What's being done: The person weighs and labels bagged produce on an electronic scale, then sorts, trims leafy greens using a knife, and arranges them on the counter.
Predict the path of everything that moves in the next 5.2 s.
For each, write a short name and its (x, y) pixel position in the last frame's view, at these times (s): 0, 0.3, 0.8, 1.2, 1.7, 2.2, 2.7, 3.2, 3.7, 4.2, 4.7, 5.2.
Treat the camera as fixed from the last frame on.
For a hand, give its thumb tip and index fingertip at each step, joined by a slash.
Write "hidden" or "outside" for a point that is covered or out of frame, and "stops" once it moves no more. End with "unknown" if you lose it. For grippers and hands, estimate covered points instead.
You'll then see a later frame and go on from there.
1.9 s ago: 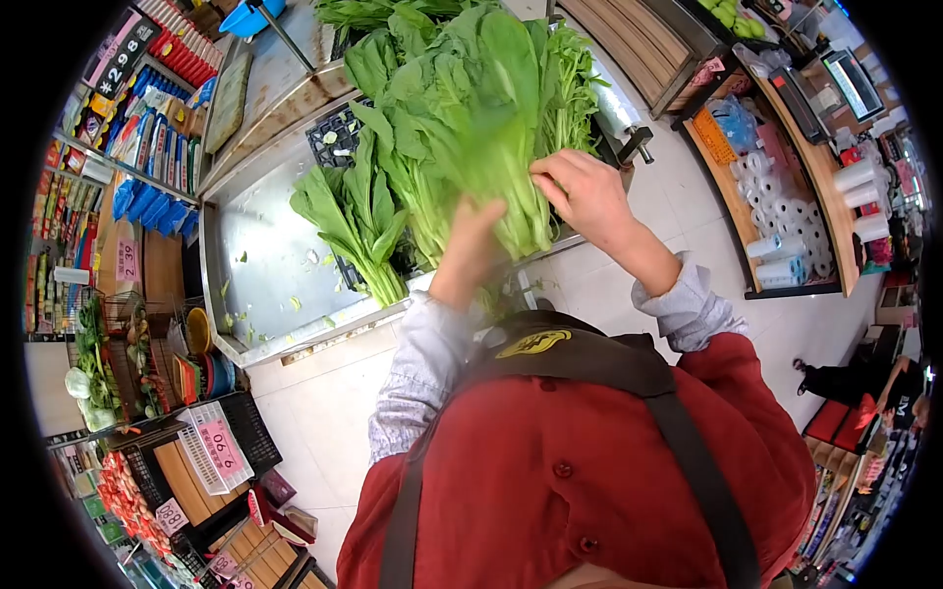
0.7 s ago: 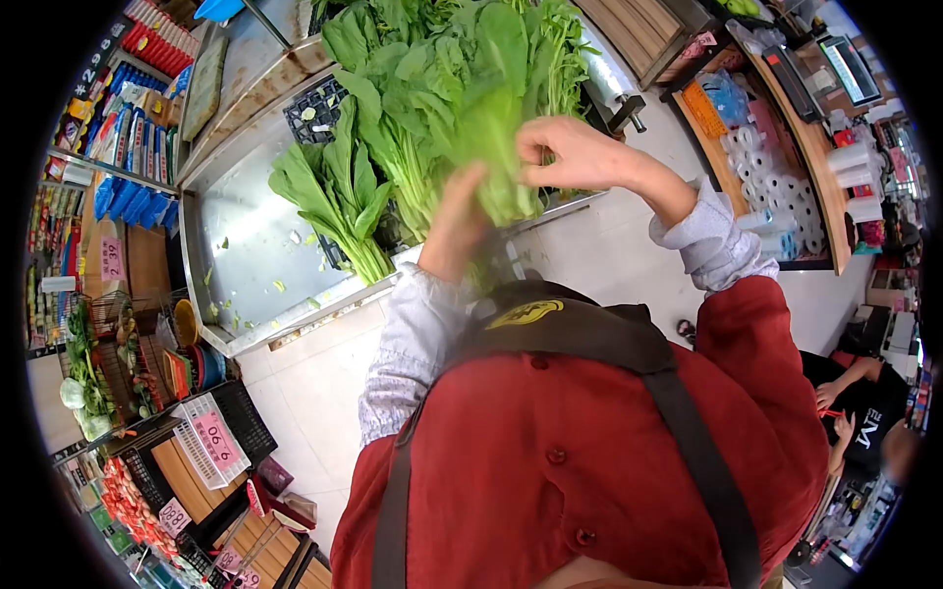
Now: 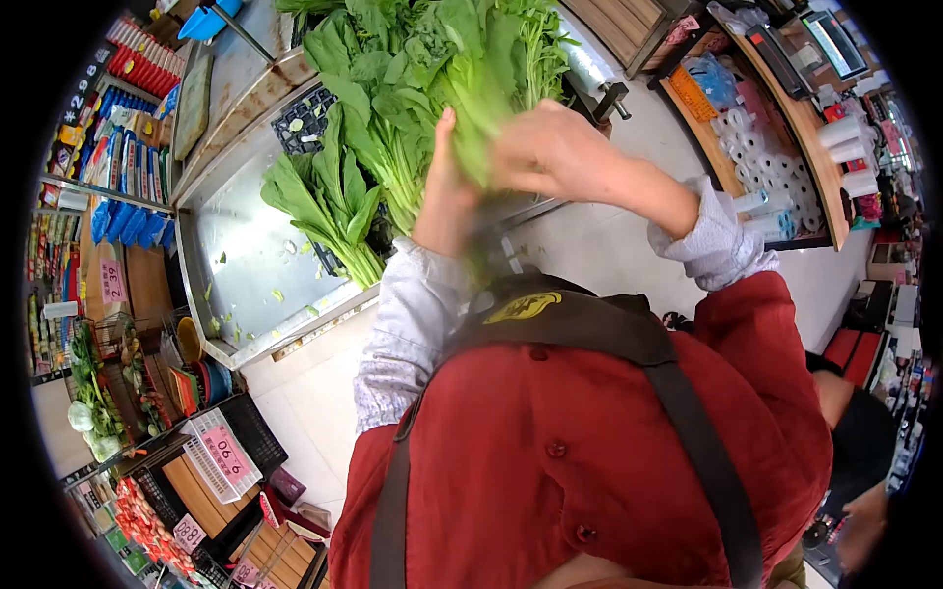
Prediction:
bunch of leafy greens: (479, 91) (470, 92) (465, 101) (456, 101) (499, 102) (506, 108) (491, 119) (476, 120) stops
leafy green stalk: hidden hidden hidden hidden hidden hidden hidden hidden hidden (465, 133) (446, 146) (377, 222)
left hand: (439, 102)/(493, 103) (426, 97)/(481, 92) (410, 128)/(459, 115) (399, 142)/(446, 120) (467, 129)/(505, 124) (490, 135)/(500, 134) (486, 169)/(470, 165) (492, 232)/(502, 238) (474, 226)/(539, 225) (465, 212)/(479, 209) (480, 209)/(476, 210) (430, 268)/(424, 259)
right hand: (505, 183)/(512, 165) (539, 212)/(546, 200) (514, 142)/(510, 131) (518, 139)/(511, 144) (507, 254)/(500, 252) (501, 264)/(497, 267) (547, 228)/(542, 231) (519, 213)/(510, 217) (493, 245)/(480, 244) (507, 195)/(520, 185) (500, 226)/(501, 217) (446, 273)/(439, 263)

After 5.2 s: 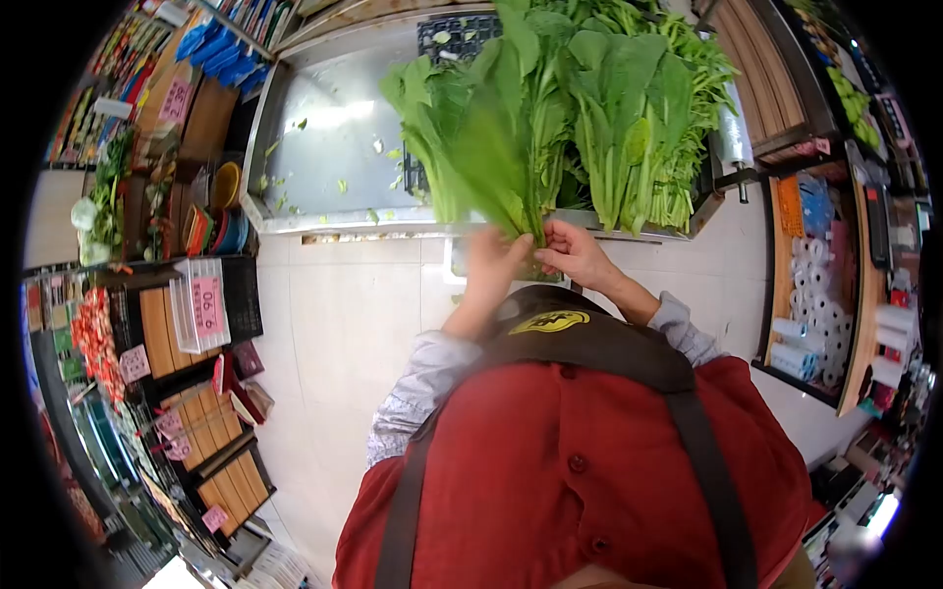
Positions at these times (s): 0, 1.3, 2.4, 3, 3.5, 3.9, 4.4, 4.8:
leafy green stalk: (494, 169) (388, 339) (383, 294) (367, 303) (390, 339) (419, 389) (433, 522) outside
single green leaf: hidden (427, 258) (341, 205) (286, 224) (299, 234) (311, 300) (306, 408) (368, 572)
left hand: (522, 238)/(519, 227) (430, 323)/(425, 314) (442, 327)/(432, 317) (397, 360)/(397, 349) (420, 388)/(424, 371) (454, 428)/(456, 411) (479, 537)/(476, 526) outside/(475, 581)
right hand: (536, 251)/(532, 239) (480, 286)/(476, 280) (386, 273)/(369, 252) (334, 274)/(337, 261) (358, 266)/(366, 254) (376, 320)/(384, 306) (354, 422)/(356, 411) (398, 566)/(396, 557)

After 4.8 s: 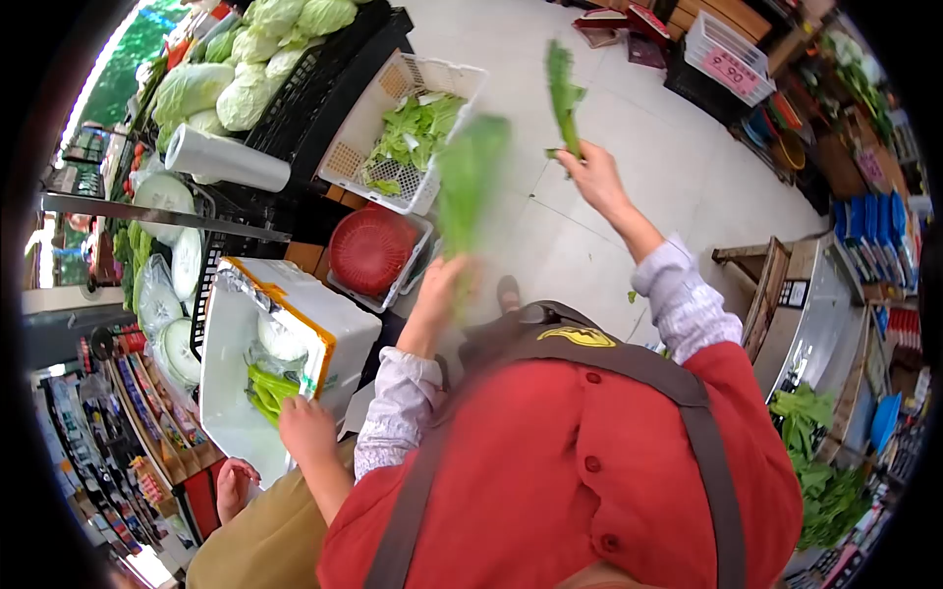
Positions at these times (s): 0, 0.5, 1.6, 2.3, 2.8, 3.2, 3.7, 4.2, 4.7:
leafy green stalk: (467, 191) (365, 168) (464, 228) (625, 415) (665, 413) (693, 385) (720, 402) (740, 443) (738, 453)
single green leaf: (563, 96) (352, 116) hidden hidden hidden hidden hidden hidden hidden
left hand: (461, 252)/(475, 258) (383, 217)/(398, 220) (518, 244)/(524, 238) (658, 409)/(655, 384) (688, 400)/(677, 381) (711, 371)/(696, 352) (733, 387)/(725, 371) (746, 426)/(739, 412) (741, 427)/(739, 423)
right hand: (557, 153)/(562, 156) (358, 106)/(376, 109) (367, 88)/(354, 85) (605, 392)/(594, 401) (643, 396)/(642, 404) (678, 363)/(678, 384) (733, 382)/(720, 391) (746, 431)/(740, 433) (742, 440)/(728, 452)

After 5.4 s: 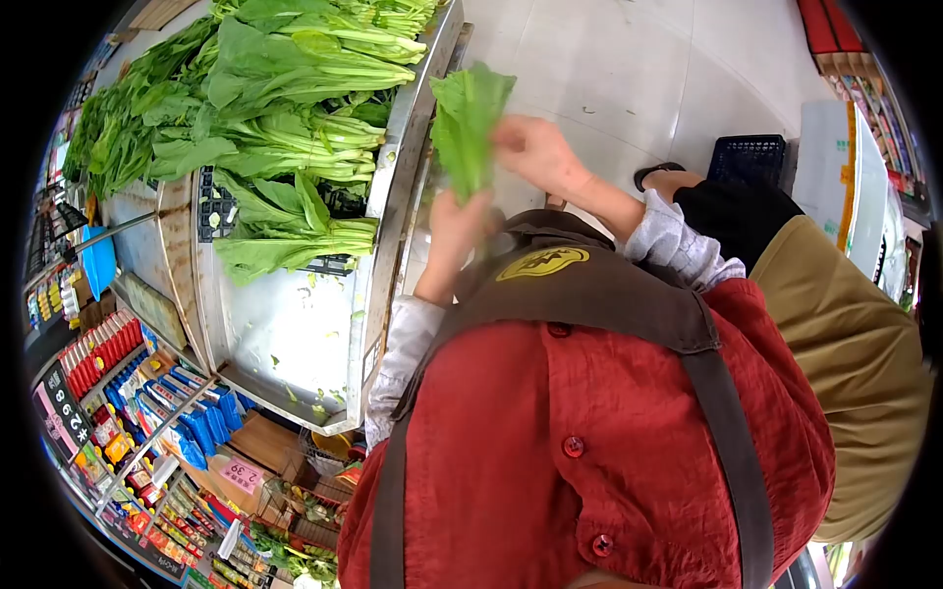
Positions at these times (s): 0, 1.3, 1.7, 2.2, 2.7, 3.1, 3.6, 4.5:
leafy green stalk: (469, 140) (434, 172) (403, 187) (388, 196) (390, 198) (375, 191) (373, 171) (278, 264)
left hand: (488, 191)/(489, 187) (456, 236)/(458, 227) (415, 241)/(423, 225) (399, 249)/(418, 227) (418, 243)/(418, 230) (398, 233)/(404, 213) (396, 242)/(378, 242) (317, 303)/(332, 278)
right hand: (499, 151)/(498, 141) (475, 143)/(477, 127) (456, 149)/(454, 148) (412, 148)/(421, 131) (396, 145)/(396, 126) (383, 118)/(383, 111) (452, 99)/(452, 95) (371, 215)/(372, 208)

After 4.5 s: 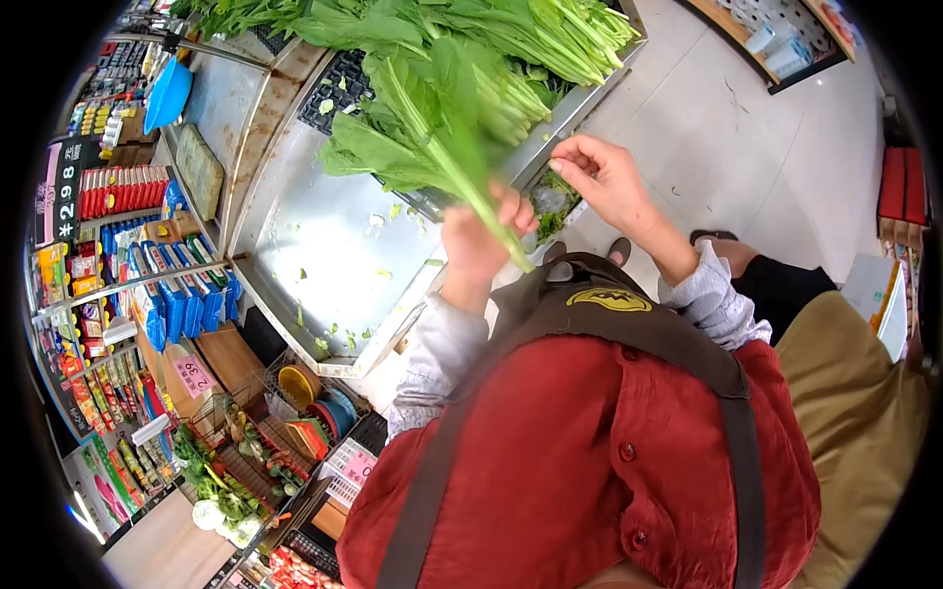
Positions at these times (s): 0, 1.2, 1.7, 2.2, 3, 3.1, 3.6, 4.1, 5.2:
leafy green stalk: (449, 150) (478, 150) (470, 161) (448, 178) (371, 215) (369, 214) (400, 175) (651, 73) outside
left hand: (468, 208)/(496, 194) (483, 215)/(477, 193) (471, 230)/(468, 217) (458, 246)/(453, 232) (416, 241)/(418, 231) (417, 237)/(417, 228) (438, 186)/(443, 171) (707, 139)/(705, 126) outside
right hand: (555, 163)/(557, 159) (537, 127)/(543, 137) (504, 142)/(512, 150) (539, 78)/(540, 92) (550, 165)/(559, 167) (545, 162)/(558, 167) (501, 194)/(494, 191) (739, 107)/(731, 110) outside

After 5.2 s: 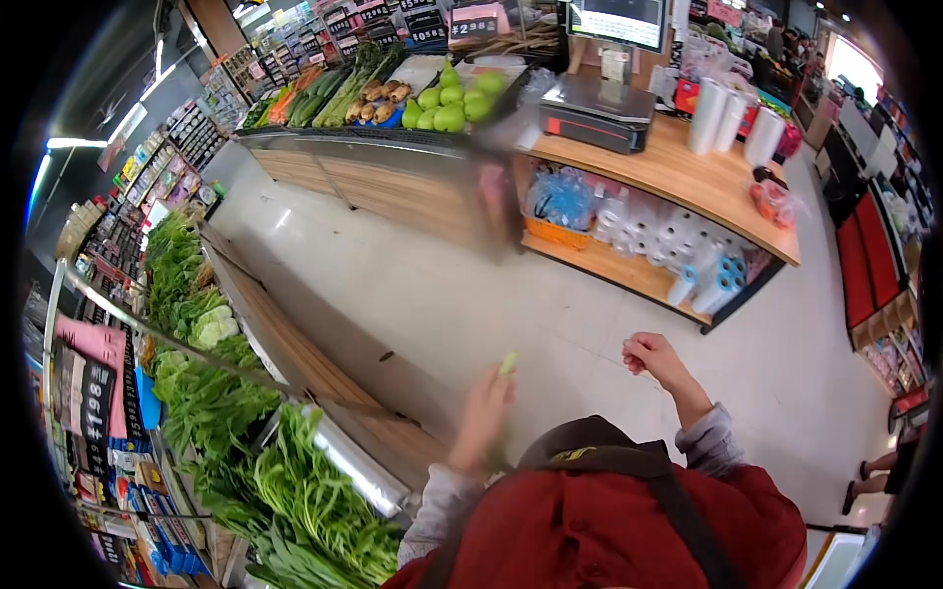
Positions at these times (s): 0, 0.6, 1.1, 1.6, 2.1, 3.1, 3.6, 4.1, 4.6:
leafy green stalk: (501, 390) (388, 283) (324, 204) (322, 157) (324, 131) (387, 150) (480, 187) (604, 307) (693, 484)
curved knife: hidden hidden hidden hidden hidden (414, 146) (485, 263) (551, 412) (647, 582)
left hand: (503, 377)/(512, 373) (378, 269)/(388, 269) (320, 191)/(327, 191) (321, 147)/(326, 148) (330, 124)/(335, 127) (396, 144)/(397, 152) (508, 192)/(507, 204) (631, 355)/(618, 363) (701, 531)/(686, 530)
right hand: (626, 346)/(622, 353) (440, 145)/(448, 151) (409, 92)/(413, 92) (418, 86)/(424, 85) (425, 90)/(427, 92) (399, 151)/(401, 160) (464, 252)/(474, 268) (533, 388)/(535, 401) (631, 569)/(622, 573)

